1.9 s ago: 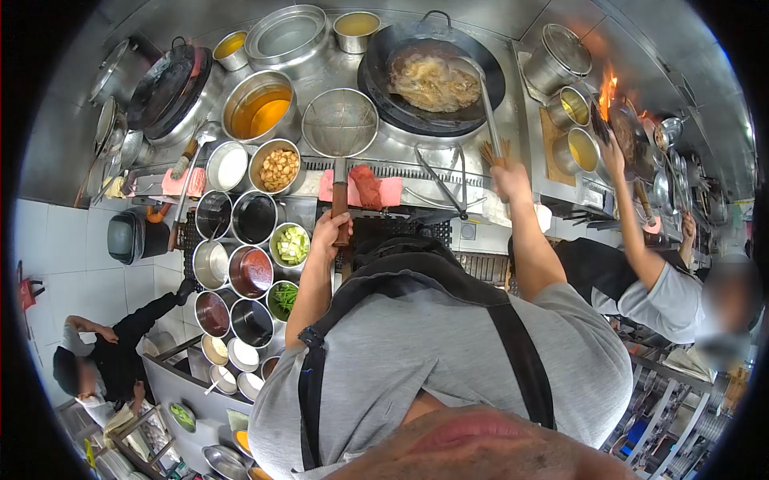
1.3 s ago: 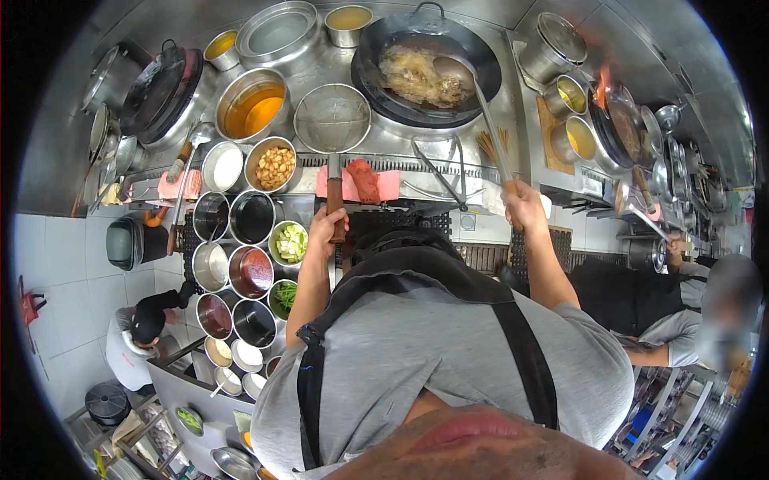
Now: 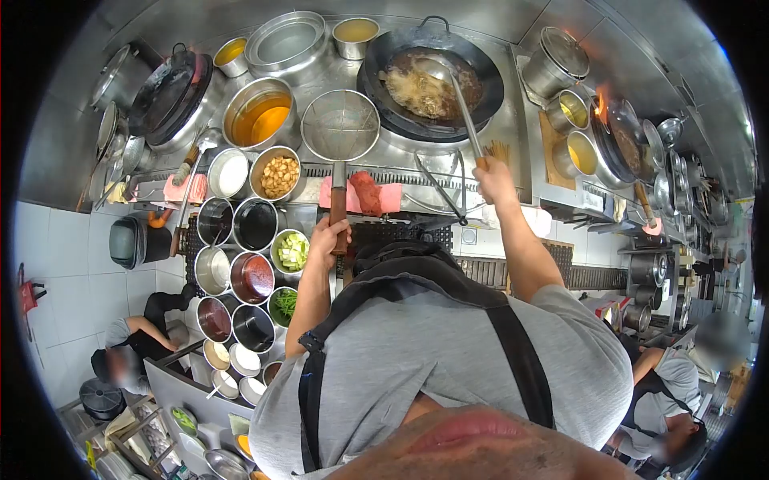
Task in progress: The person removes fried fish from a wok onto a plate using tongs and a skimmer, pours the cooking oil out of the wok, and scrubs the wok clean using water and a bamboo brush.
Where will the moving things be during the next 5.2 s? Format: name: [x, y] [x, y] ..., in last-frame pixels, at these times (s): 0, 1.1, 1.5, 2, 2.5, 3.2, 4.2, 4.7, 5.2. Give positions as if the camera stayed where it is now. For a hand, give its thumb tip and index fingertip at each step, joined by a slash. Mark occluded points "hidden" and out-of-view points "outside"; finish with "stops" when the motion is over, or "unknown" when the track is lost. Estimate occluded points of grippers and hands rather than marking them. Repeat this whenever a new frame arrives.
wire skimmer with wooden handle: [340, 139] [357, 145] [358, 145] [352, 147] [354, 146] stops
long metal ladle with wooden grip: [464, 110] [438, 131] [435, 134] [457, 121] [495, 121] [462, 121] [444, 133] [443, 131] [448, 137]
triangular golden fried fish piece: hidden [400, 98] [396, 98] [373, 147] [375, 148] [377, 148] [376, 137] [374, 136] [376, 143]
left hand: [347, 220]/[345, 221] [358, 231]/[357, 232] stops
right hand: [477, 170]/[478, 167] [458, 200]/[460, 203] [454, 207]/[457, 209] [473, 200]/[474, 199] [502, 166]/[500, 166] [471, 171]/[471, 174] [452, 185]/[452, 186] [451, 190]/[451, 192] [463, 212]/[464, 214]

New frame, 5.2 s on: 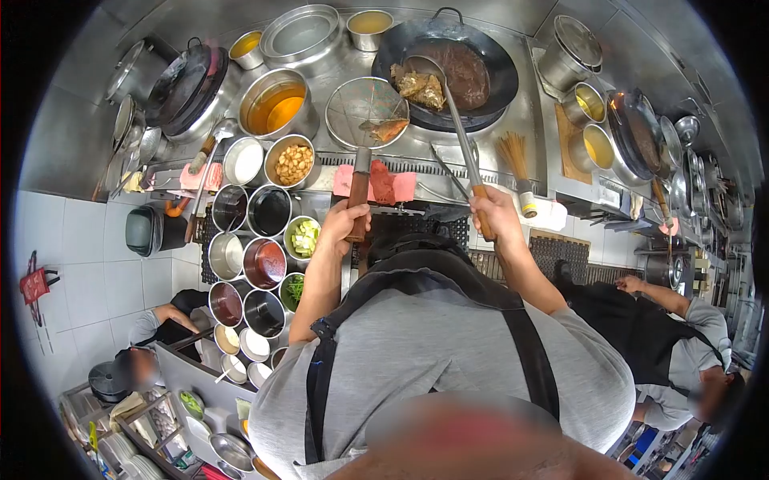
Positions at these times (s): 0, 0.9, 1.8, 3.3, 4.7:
wire skimmer with wooden handle: [365, 127] [369, 139] [373, 140] [346, 130] [353, 124]
long metal ladle with wooden grip: [458, 124] [473, 108] [459, 129] [534, 163] [537, 162]
dark metal tongs: [452, 174] [452, 174] [452, 174] [452, 174] [491, 157]
triangular golden fried fish piece: [387, 130] [397, 135] [400, 138] [367, 127] [368, 126]
fried fish head piece: hidden [373, 118] [376, 121] [347, 112] hidden
fried fish tail piece: hidden [421, 88] [416, 93] [354, 93] [352, 96]
brown fried fish chunk: hidden [374, 140] [375, 143] [346, 132] [347, 131]
left hand: [366, 206]/[366, 207] [369, 213]/[368, 212] [371, 218]/[368, 218] [335, 209]/[335, 212] [489, 194]/[469, 186]
right hand: [474, 199]/[474, 201] [478, 160]/[479, 161] [472, 194]/[473, 198] [522, 204]/[523, 207] [514, 186]/[512, 180]

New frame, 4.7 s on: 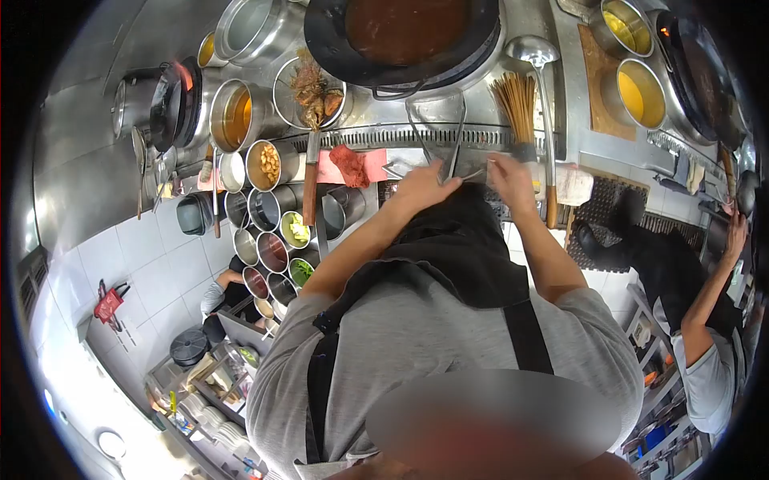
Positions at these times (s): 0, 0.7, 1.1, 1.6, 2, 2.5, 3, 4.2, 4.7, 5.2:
dark metal tongs: [439, 144] [356, 178] [338, 180] [290, 121] [339, 62] [264, 100] [185, 76] [192, 87] [248, 305] [344, 277]
left hand: [456, 182]/[437, 167] [360, 200]/[348, 206] [330, 217]/[315, 192] [296, 149]/[284, 133] [342, 75]/[331, 74] [286, 115]/[274, 106] [203, 76]/[199, 81] [207, 85]/[208, 89] [263, 301]/[257, 295] [360, 279]/[356, 281]
right hand: [493, 166]/[491, 158] [479, 169]/[477, 159] [474, 166]/[471, 155] [506, 180]/[505, 171] [519, 191]/[518, 182] [510, 182]/[510, 176] [498, 204]/[502, 201] [506, 230]/[511, 224] [542, 259]/[542, 255] [531, 245]/[534, 238]

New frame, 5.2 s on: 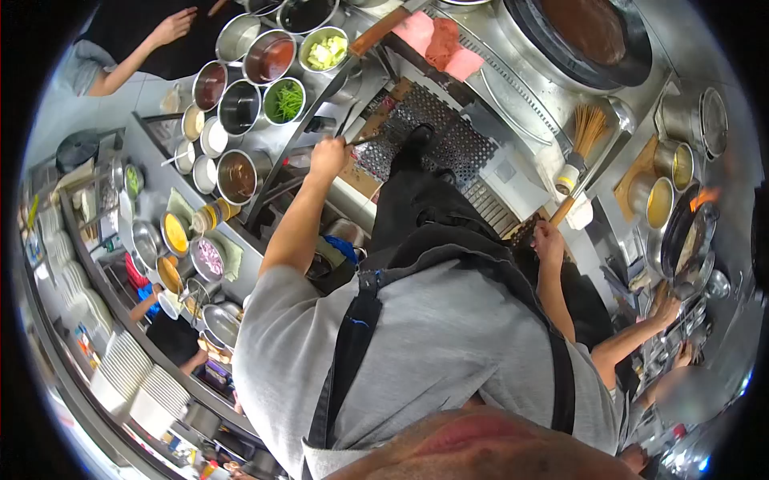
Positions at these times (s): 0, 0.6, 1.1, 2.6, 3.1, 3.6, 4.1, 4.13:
wire skimmer with wooden handle: [390, 22] [390, 22] [390, 22] [390, 22] [390, 22] outside [441, 2] [443, 1]
dark metal tongs: [352, 130] [370, 84] hidden hidden hidden hidden hidden hidden
long shiny steel tongs: hidden hidden hidden [323, 80] [452, 82] [507, 73] [501, 48] [501, 43]
left hand: [350, 147]/[341, 147] [363, 87]/[354, 88] [356, 90]/[353, 89] [340, 163]/[315, 143] [306, 70]/[300, 69] [371, 43]/[353, 41] [432, 23]/[433, 25] [436, 20]/[437, 23]
right hand: [538, 228]/[539, 225] [517, 234]/[518, 233] [520, 220]/[521, 218] [342, 100]/[339, 93] [467, 137]/[477, 128] [522, 123]/[535, 109] [526, 89]/[529, 79] [527, 88]/[530, 75]

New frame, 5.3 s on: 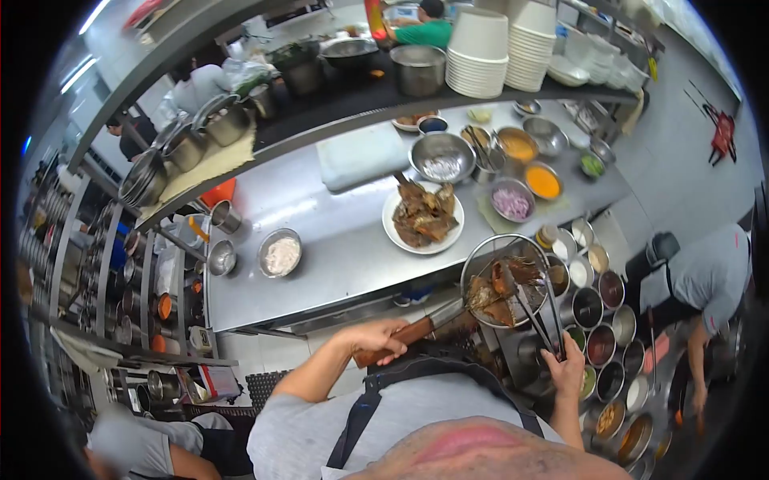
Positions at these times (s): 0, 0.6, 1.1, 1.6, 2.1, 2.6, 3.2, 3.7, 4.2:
wire skimmer with wooden handle: [487, 292] [497, 294] [483, 291] [462, 280] [459, 279] stops
long shiny steel tongs: [541, 310] [535, 299] [525, 297] [510, 286] [504, 313] [499, 309] [505, 295] [428, 218] [473, 229]
triangular golden fried fish piece: [500, 312] [522, 312] [504, 310] [468, 287] [464, 291] [463, 295] [459, 288] stops
fried fish head piece: [501, 280] [488, 283] [477, 278] [475, 276] [472, 273] [473, 273] [478, 252] [397, 212] [396, 219]
fried fish tail piece: [523, 270] [530, 270] [513, 269] [489, 254] [485, 259] [487, 263] [484, 266] stops
brown fried fish chunk: [482, 295] [508, 301] [489, 296] [453, 272] [447, 276] [446, 278] [442, 275] stops
left hand: [405, 353]/[412, 343] [446, 371]/[443, 364] [419, 362]/[424, 350] [385, 330]/[398, 320] [391, 324]/[397, 319] [390, 327]/[392, 322] stops
right hand: [547, 353]/[566, 331] [547, 339]/[557, 315] [539, 337]/[551, 313] [520, 326]/[534, 304] [516, 347]/[528, 327] [515, 342]/[525, 322] [522, 331]/[533, 311] [464, 229]/[457, 215] [502, 249]/[498, 222]

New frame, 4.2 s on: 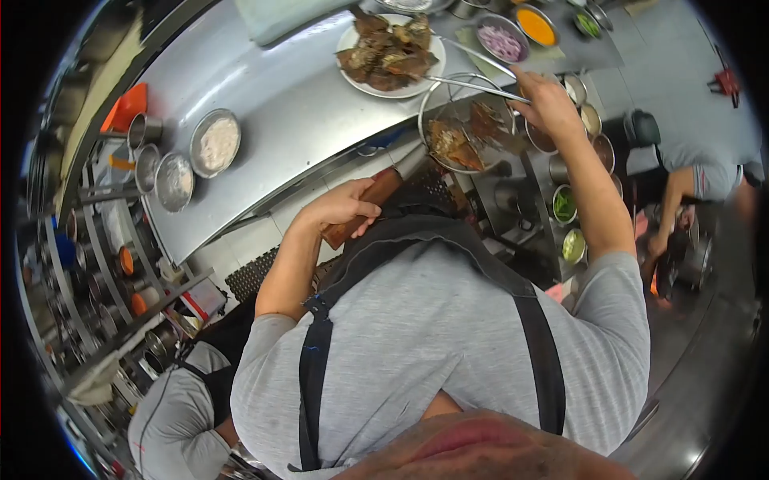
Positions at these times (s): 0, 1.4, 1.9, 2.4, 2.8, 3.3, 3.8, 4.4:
wire skimmer with wooden handle: [453, 136] [451, 134] [434, 125] [451, 124] [476, 132] [468, 136] [462, 138] [446, 132]
long shiny steel tongs: [477, 72] [477, 51] [409, 23] [516, 141] [513, 176] [520, 152] [449, 82] [433, 49]
triangular golden fried fish piece: [466, 157] [459, 155] [444, 144] [462, 145] [487, 153] [482, 158] [473, 158] [458, 149]
fried fish tail piece: [487, 124] [433, 26] [384, 27] [400, 31] stops
brown fried fish chunk: [445, 139] [441, 137] [428, 130] [441, 132] [459, 136] [488, 105] [402, 42] [389, 44]
left hand: [380, 214]/[382, 205] [379, 217]/[382, 205] [372, 216]/[373, 205] [380, 206]/[383, 194] [400, 204]/[402, 193] [398, 216]/[399, 206] [391, 216]/[392, 207] [377, 212]/[379, 203]
right hand: [517, 101]/[514, 67] [523, 89]/[525, 66] [457, 30]/[447, 11] [542, 178]/[549, 149] [536, 208]/[542, 182] [539, 193]/[549, 175] [482, 122]/[489, 99] [456, 85]/[468, 68]

